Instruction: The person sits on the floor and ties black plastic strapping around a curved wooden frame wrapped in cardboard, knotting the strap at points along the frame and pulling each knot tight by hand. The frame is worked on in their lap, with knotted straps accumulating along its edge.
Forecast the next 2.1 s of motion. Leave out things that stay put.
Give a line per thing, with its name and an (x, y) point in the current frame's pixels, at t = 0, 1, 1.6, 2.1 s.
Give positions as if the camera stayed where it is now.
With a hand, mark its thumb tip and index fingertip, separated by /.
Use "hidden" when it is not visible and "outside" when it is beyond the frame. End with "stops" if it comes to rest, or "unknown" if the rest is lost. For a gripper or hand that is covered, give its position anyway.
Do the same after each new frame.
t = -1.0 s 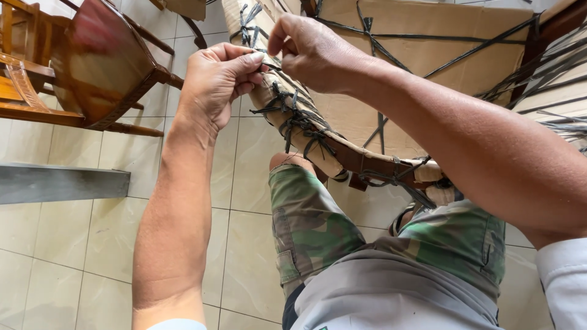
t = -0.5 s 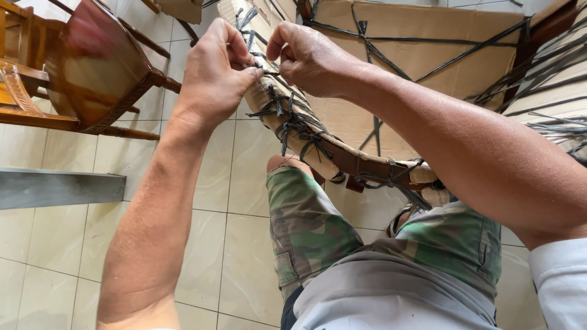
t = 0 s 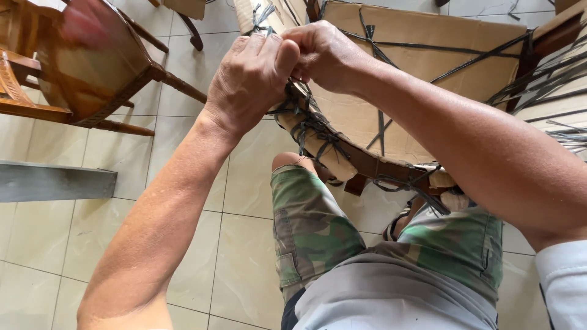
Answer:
black plastic strap: (293, 82) (279, 63) (259, 58) (259, 58)
left hand: (283, 49)/(284, 47) (270, 71)/(272, 66) (267, 129)/(240, 116) (323, 218)/(311, 196)
right hand: (283, 61)/(279, 66) (293, 53)/(291, 53) (298, 37)/(292, 27) outside

